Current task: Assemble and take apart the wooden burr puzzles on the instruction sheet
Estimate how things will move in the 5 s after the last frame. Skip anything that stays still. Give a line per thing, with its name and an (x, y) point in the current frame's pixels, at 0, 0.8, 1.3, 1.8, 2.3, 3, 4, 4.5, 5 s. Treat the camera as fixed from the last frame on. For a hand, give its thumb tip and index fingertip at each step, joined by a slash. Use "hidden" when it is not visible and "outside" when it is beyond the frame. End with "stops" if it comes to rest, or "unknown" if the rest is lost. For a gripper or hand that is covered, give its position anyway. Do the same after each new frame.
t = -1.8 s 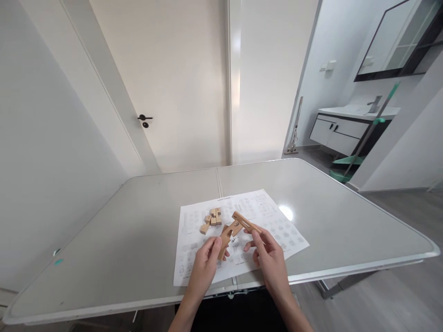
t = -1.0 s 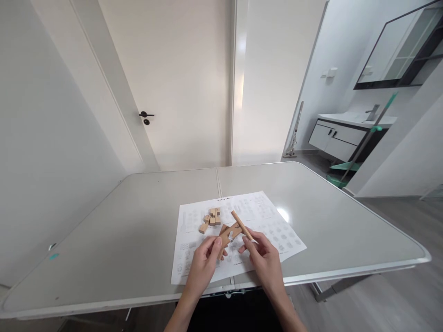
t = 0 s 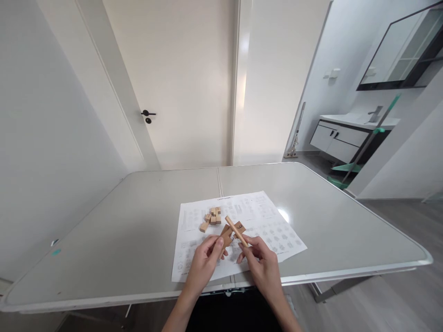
brown slotted wooden slat with dark mark: (226, 237) (226, 238) (227, 239) (229, 237) (229, 238) (233, 236) (227, 232) (234, 236) (211, 223)
brown slotted wooden slat: (237, 231) (230, 241) (231, 241) (231, 241) (230, 240) (232, 240) (225, 235) (232, 240) (210, 226)
left hand: (225, 238)/(229, 248) (228, 242)/(232, 254) (229, 243)/(231, 261) (229, 243)/(231, 259) (229, 244)/(231, 259) (232, 245)/(236, 258) (225, 241)/(228, 255) (229, 244)/(232, 259) (211, 232)/(220, 236)
right hand: (242, 245)/(240, 242) (236, 251)/(233, 249) (236, 249)/(235, 247) (237, 247)/(235, 247) (238, 250)/(233, 239) (242, 248)/(236, 239) (238, 247)/(239, 237) (236, 245)/(234, 236) (252, 233)/(250, 235)

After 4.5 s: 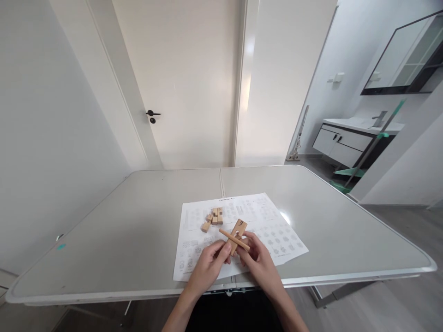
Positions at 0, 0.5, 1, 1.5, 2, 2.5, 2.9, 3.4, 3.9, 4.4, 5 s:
brown slotted wooden slat with dark mark: (236, 236) (214, 222) (226, 230) (223, 228) (225, 232) (228, 237) (231, 247) (232, 243) (234, 241) (258, 215) (270, 203)
brown slotted wooden slat: (234, 240) (213, 225) (225, 232) (219, 231) (221, 237) (224, 242) (234, 251) (234, 245) (236, 243) (259, 216) (271, 204)
brown wooden slat with side notch: hidden (240, 233) (245, 231) (238, 236) (238, 239) (235, 244) (229, 253) (229, 244) (234, 242) (258, 216) (270, 204)
left hand: (232, 243)/(233, 259) (214, 231)/(222, 235) (226, 239)/(230, 251) (226, 239)/(231, 246) (229, 244)/(231, 257) (231, 251)/(233, 264) (238, 263)/(242, 273) (232, 254)/(236, 271) (234, 254)/(237, 271) (232, 247)/(241, 256) (233, 249)/(239, 257)
right hand: (238, 245)/(236, 236) (255, 233)/(252, 235) (256, 233)/(251, 234) (251, 236)/(244, 232) (250, 237)/(243, 233) (246, 240)/(239, 236) (239, 243)/(235, 241) (236, 253)/(230, 240) (239, 249)/(234, 240) (266, 211)/(262, 216) (274, 203)/(274, 202)

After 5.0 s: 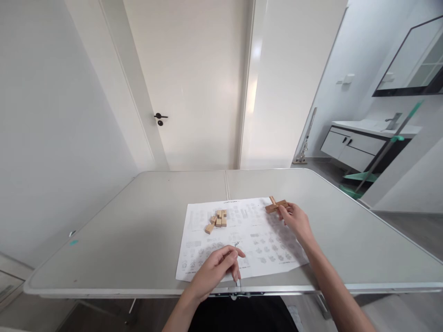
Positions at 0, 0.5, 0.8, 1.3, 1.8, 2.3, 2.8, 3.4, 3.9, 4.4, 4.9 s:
pale notched wooden block: (210, 225) (210, 225) (211, 224) (211, 223) (212, 216) (219, 222) (222, 224) (217, 210) (219, 211) stops
pale notched wooden block: (219, 219) (219, 219) (219, 219) (219, 219) (217, 217) (224, 223) (228, 224) (226, 229) stops
pale notched wooden block: (224, 218) (224, 218) (224, 218) (224, 218) (223, 217) (229, 223) (234, 223) (228, 205) (228, 208) (225, 213) (222, 213)
left hand: (239, 251)/(245, 260) (242, 260)/(247, 269) (220, 231)/(219, 226) (214, 239)/(216, 218) (219, 229)/(217, 210) (231, 235)/(233, 218) (224, 237)/(225, 217) (222, 220)/(217, 205) (225, 220)/(219, 204) (226, 223)/(220, 208) (224, 217)/(221, 203)
right hand: (280, 206)/(280, 206) (274, 236)/(276, 226) (273, 249)/(270, 244) (270, 249)/(266, 248) (267, 249)/(263, 249) (263, 247)/(259, 249) (235, 235)/(233, 218) (227, 212)/(230, 200) (230, 216)/(229, 198) (232, 218)/(219, 204) (229, 220)/(215, 206)

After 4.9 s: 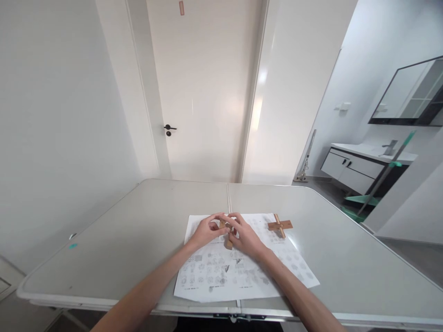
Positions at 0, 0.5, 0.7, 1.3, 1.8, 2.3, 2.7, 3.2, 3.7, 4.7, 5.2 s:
pale notched wooden block: (223, 226) (222, 221) (220, 220) (222, 219) (221, 222) (223, 222) (223, 222) (223, 219) (224, 218) (223, 212) (223, 212)
pale notched wooden block: (228, 225) (226, 222) (224, 221) (227, 219) (226, 221) (228, 222) (228, 223) (231, 221) (224, 222) (217, 212) (218, 207)
left hand: (228, 229)/(226, 215) (226, 226)/(223, 217) (224, 223)/(222, 214) (225, 223)/(223, 212) (226, 224)/(224, 213) (229, 226)/(224, 215) (229, 228)/(224, 216) (228, 226)/(225, 211) (228, 226)/(226, 213) (217, 206)/(226, 214) (219, 206)/(220, 215)
right hand: (233, 234)/(220, 218) (230, 230)/(223, 216) (228, 229)/(221, 219) (228, 222)/(223, 223) (228, 225)/(226, 222) (229, 225)/(230, 224) (230, 225)/(231, 225) (230, 222)/(232, 219) (226, 227)/(228, 227) (234, 222)/(231, 225) (231, 230)/(230, 230)

